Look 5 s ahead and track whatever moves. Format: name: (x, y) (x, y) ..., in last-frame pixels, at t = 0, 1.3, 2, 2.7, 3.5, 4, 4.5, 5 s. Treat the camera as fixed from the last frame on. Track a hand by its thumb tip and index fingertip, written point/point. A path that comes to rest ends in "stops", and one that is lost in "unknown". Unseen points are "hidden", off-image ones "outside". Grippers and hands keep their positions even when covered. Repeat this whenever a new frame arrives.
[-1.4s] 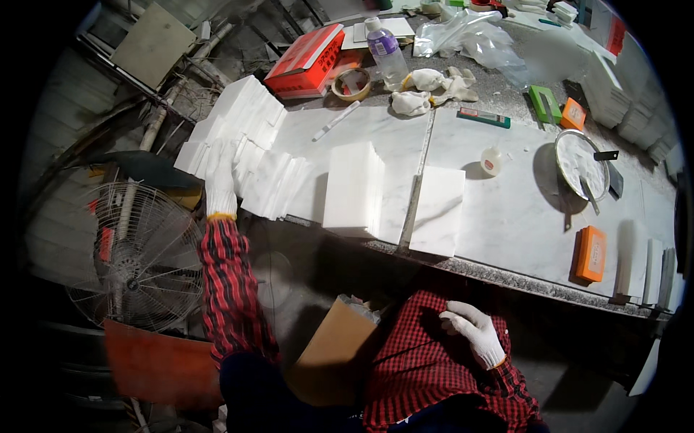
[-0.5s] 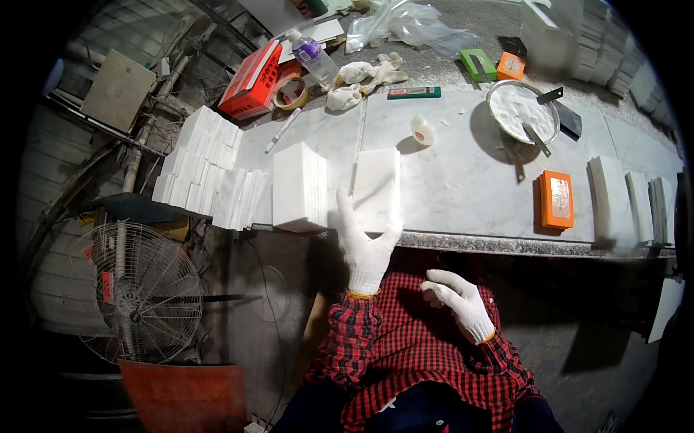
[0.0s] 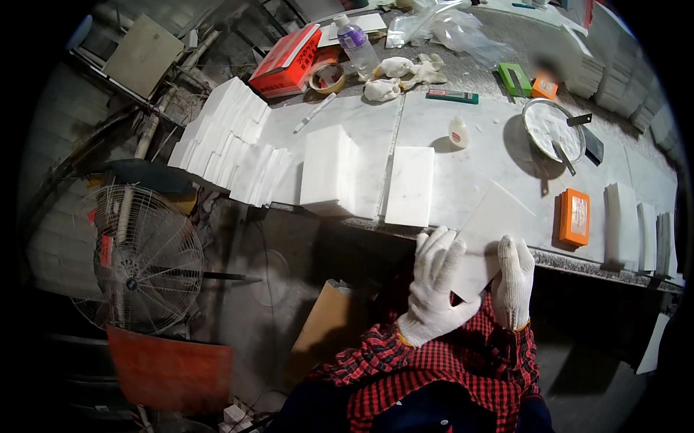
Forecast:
white marble tile with grey vein: (488, 240) (424, 240) (440, 248) (519, 258) (488, 252) (487, 244) (494, 248) (495, 246)
left hand: (471, 285)/(457, 234) (385, 208)/(425, 194) (398, 224)/(441, 205) (415, 220)/(419, 200) (497, 225)/(494, 199) (490, 232)/(492, 200) (495, 236)/(495, 208) (495, 231)/(495, 207)
right hand: (504, 242)/(491, 245) (443, 298)/(448, 260) (431, 301)/(481, 248) (561, 282)/(511, 253) (500, 283)/(473, 273) (481, 269)/(471, 263) (508, 280)/(504, 276) (567, 177)/(583, 158)

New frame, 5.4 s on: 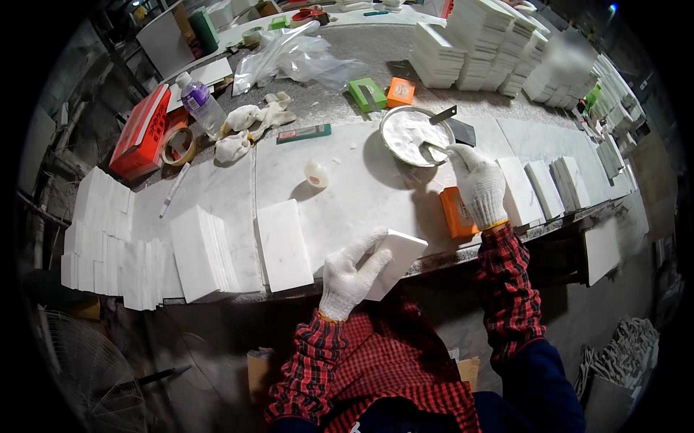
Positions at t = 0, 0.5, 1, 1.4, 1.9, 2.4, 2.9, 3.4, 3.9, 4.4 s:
flat metal scraper blade: (438, 150) (429, 153) (432, 156) (424, 216) (420, 229) (420, 231) (424, 228) (428, 216) (434, 155) (434, 159)
right hand: (453, 154)/(455, 146) (451, 152)/(444, 150) (456, 158)/(445, 156) (455, 215)/(441, 214) (450, 226)/(438, 225) (447, 230)/(437, 225) (451, 230)/(443, 222) (461, 220)/(449, 215) (440, 137)/(440, 128) (333, 184)/(335, 159)

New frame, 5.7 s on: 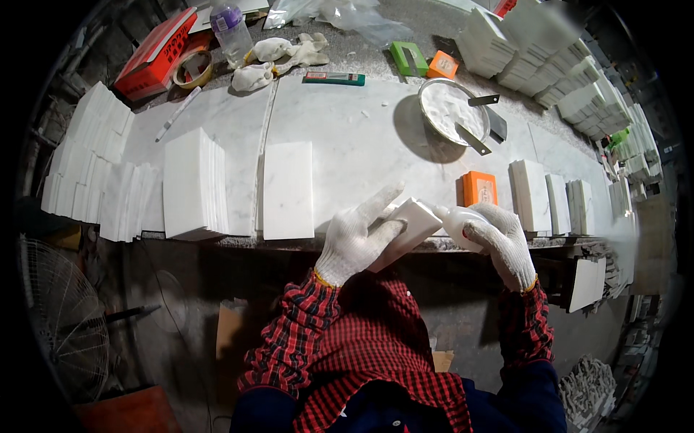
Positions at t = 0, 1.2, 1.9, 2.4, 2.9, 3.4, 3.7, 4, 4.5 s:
white marble tile with grey vein: (407, 233) (406, 232) (384, 298) (383, 321) (390, 306) (417, 268) (429, 246) (428, 220) (439, 190)
small translucent glue bottle: (461, 225) (458, 222) (386, 133) (360, 129) stops
left hand: (398, 226)/(396, 186) (396, 227)/(396, 186) (373, 271)/(367, 246) (373, 302)/(367, 276) (378, 283)/(373, 256) (406, 242)/(403, 223) (413, 257)/(417, 234) (413, 225)/(419, 212) (423, 193)/(427, 188)
right hand: (468, 225)/(461, 221) (465, 221)/(460, 216) (387, 139)/(384, 135) (354, 137)/(365, 121) (402, 160)/(411, 135) (424, 287)/(407, 276) (432, 264)/(418, 269) (500, 180)/(499, 169) (482, 148)/(475, 140)

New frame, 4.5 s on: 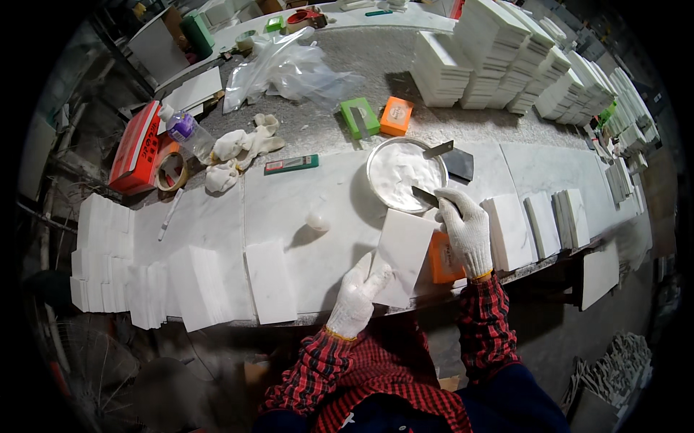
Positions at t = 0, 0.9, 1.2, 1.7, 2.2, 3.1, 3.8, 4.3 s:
white marble tile with grey vein: (401, 258) (405, 236) (409, 227) (396, 209) (400, 225) (397, 226) (389, 239) (388, 260)
flat metal scraper blade: (427, 197) (434, 191) (447, 184) (454, 179) (452, 194) (453, 192) (405, 196) (398, 216)
left hand: (384, 266)/(392, 255) (395, 246)/(396, 234) (394, 243)/(390, 224) (386, 235)/(380, 205) (394, 247)/(381, 225) (392, 247)/(380, 224) (376, 269)/(371, 245) (370, 284)/(367, 260)
right hand: (442, 202)/(436, 193) (458, 196)/(448, 189) (470, 190)/(460, 183) (478, 187)/(467, 179) (479, 202)/(467, 192) (482, 212)/(475, 195) (433, 203)/(421, 195) (419, 225)/(412, 211)

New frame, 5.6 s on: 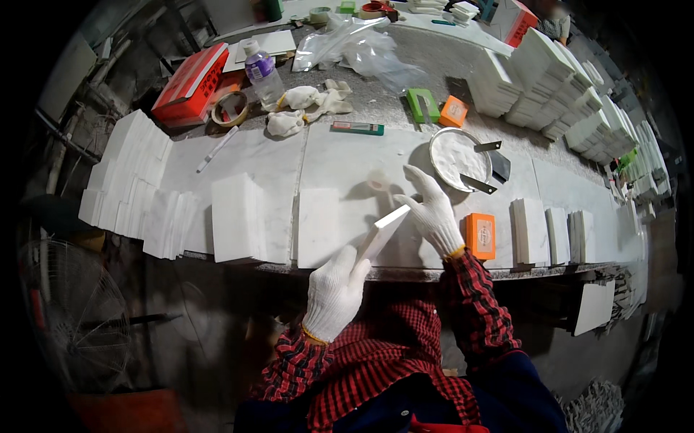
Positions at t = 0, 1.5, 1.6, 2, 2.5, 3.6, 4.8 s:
white marble tile with grey vein: (382, 233) (382, 229) (382, 229) (382, 229) (383, 230) (376, 234) (428, 201)
small translucent glue bottle: (377, 181) (436, 238) (437, 238) (437, 239) (437, 239) (382, 174) (373, 176)
left hand: (366, 259)/(355, 261) (361, 255)/(364, 229) (361, 256)/(364, 229) (361, 256)/(365, 227) (362, 257)/(366, 226) (356, 261)/(352, 247) (409, 225)/(410, 199)
right hand: (399, 196)/(408, 167) (445, 240)/(442, 229) (445, 240)/(442, 229) (444, 240)/(442, 228) (444, 241)/(442, 228) (382, 184)/(389, 171) (494, 185)/(490, 180)

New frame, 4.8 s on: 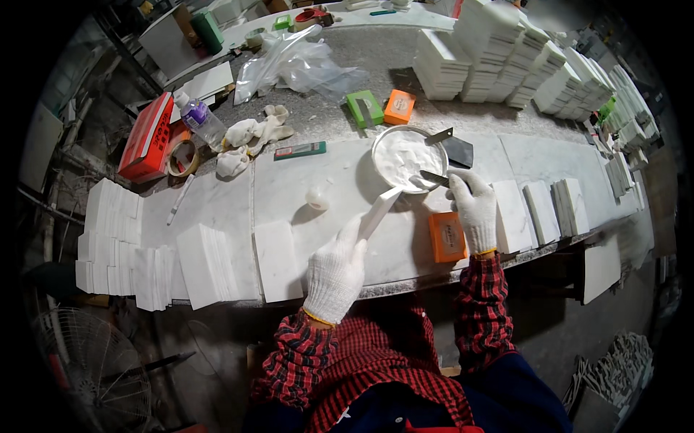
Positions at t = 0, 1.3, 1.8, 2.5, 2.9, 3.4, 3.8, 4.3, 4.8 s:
white marble tile with grey vein: (377, 213) (377, 213) (380, 209) (379, 230) (376, 239) (369, 245) (371, 245) (373, 260) (374, 255)
flat metal scraper blade: (436, 179) (414, 185) (430, 183) (433, 201) (399, 243) (385, 247) (418, 230) (419, 247) (420, 232)
left hand: (361, 243)/(358, 215) (363, 239)/(357, 212) (366, 239)/(363, 211) (364, 253)/(360, 228) (357, 265)/(352, 247) (351, 269)/(349, 249) (355, 269)/(356, 242) (348, 266)/(363, 245) (356, 257)/(363, 239)
right hand: (453, 177)/(448, 172) (441, 181)/(432, 175) (457, 183)/(449, 175) (460, 210)/(451, 200) (431, 245)/(418, 235) (421, 252)/(408, 240) (444, 239)/(436, 226) (439, 258)/(435, 244) (445, 234)/(436, 224)

